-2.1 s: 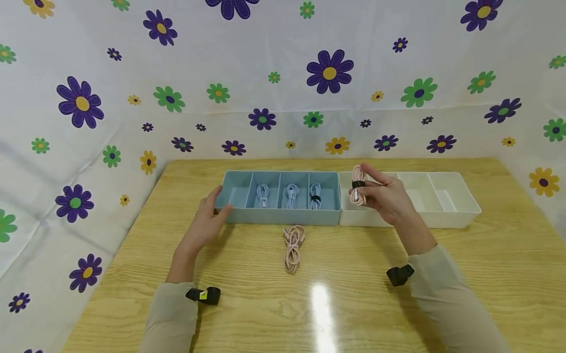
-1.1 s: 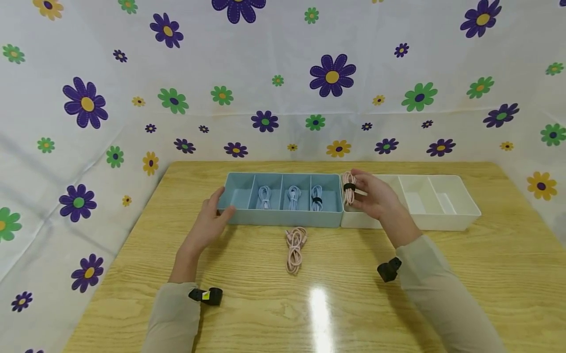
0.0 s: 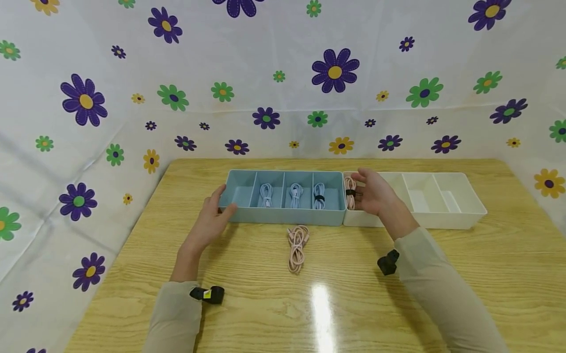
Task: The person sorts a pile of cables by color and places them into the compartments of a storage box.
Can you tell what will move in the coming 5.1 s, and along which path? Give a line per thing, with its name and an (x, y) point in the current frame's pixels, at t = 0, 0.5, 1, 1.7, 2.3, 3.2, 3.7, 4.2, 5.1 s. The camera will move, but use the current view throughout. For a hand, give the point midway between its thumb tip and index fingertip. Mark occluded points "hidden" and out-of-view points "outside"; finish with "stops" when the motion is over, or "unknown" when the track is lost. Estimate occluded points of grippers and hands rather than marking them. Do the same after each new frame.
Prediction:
right hand: (341, 173) (337, 176) (336, 178) (346, 171) (355, 178) (358, 181) (359, 181) (353, 183) (341, 193)

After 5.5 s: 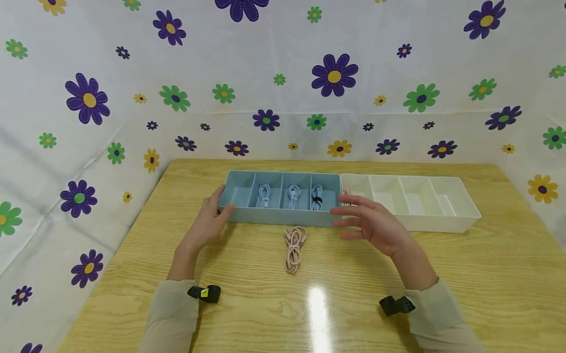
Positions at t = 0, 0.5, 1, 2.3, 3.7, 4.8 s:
larger pink knotted cable bundle: (294, 248) (294, 248) (294, 248) (291, 249) (290, 254) (296, 231)
right hand: (327, 202) (312, 217) (299, 227) (273, 242) (275, 244) (287, 219)

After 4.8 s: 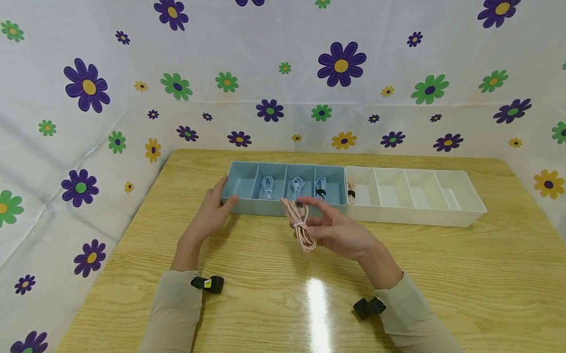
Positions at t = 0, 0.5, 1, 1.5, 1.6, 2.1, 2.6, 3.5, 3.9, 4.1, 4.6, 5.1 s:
larger pink knotted cable bundle: (300, 225) (312, 215) (320, 208) (331, 201) (332, 201) (338, 198) (353, 192) (388, 183) (392, 183) (395, 182) (402, 177) (396, 180)
right hand: (291, 212) (302, 204) (308, 200) (318, 194) (319, 194) (325, 188) (341, 181) (375, 173) (378, 173) (378, 173) (388, 167) (379, 171)

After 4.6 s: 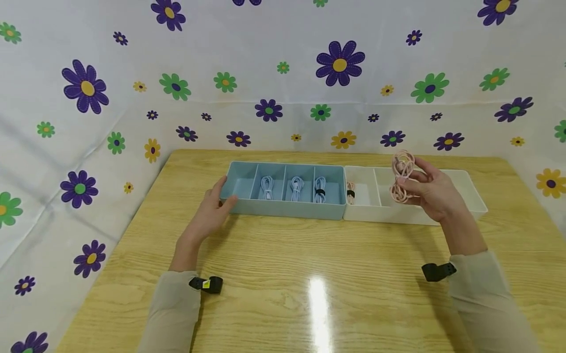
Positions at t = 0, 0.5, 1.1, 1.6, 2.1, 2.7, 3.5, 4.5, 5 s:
larger pink knotted cable bundle: (402, 176) (395, 180) (389, 183) (386, 184) stops
right hand: (388, 167) (379, 170) (373, 175) (371, 178) (375, 167) (377, 168) (376, 165) (376, 166) (372, 170)

